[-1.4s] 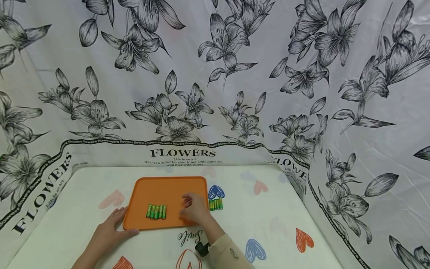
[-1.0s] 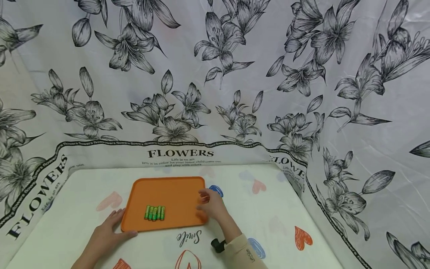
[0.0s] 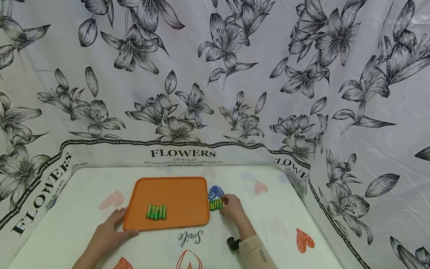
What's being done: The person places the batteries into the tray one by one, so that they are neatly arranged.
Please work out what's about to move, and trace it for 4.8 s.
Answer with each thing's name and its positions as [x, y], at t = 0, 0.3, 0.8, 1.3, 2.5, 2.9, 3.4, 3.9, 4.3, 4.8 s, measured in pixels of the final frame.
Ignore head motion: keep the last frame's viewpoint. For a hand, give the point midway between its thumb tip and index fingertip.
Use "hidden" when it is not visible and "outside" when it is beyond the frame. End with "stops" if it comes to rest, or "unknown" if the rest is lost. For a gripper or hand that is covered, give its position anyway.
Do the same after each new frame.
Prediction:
small green battery: [221, 203] [222, 201] [213, 196] [192, 198] [168, 212] stops
small green battery: [218, 204] [218, 204] [218, 204] [218, 204] [218, 204] [218, 204] [218, 204] [218, 204] [218, 204] [204, 198]
right hand: [216, 206] [217, 203] [207, 197] [185, 200] [160, 215] [171, 210] [202, 200] [213, 205] [212, 206] [197, 200]

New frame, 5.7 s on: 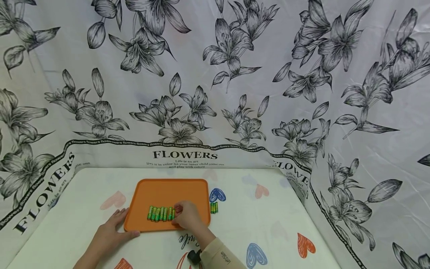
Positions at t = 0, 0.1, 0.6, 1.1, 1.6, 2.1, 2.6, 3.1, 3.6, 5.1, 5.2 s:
small green battery: [217, 208] [217, 208] [217, 208] [217, 208] [217, 208] [218, 207] [207, 199] [183, 210] [177, 215] stops
right hand: [166, 217] [166, 217] [170, 216] [204, 201] [213, 207] [212, 209] [201, 200] [176, 212] [170, 217] [209, 209] [209, 210]

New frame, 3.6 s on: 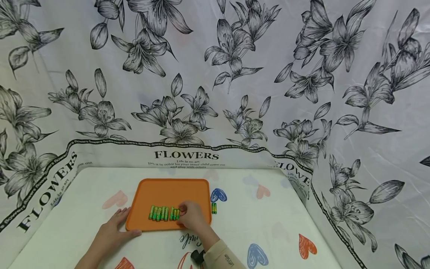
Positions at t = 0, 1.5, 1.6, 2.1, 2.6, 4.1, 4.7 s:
small green battery: [216, 208] [216, 208] [216, 208] [218, 203] [205, 199] [179, 214] [179, 214]
right hand: [171, 217] [210, 209] [210, 210] [214, 206] [199, 202] [189, 206] [209, 208]

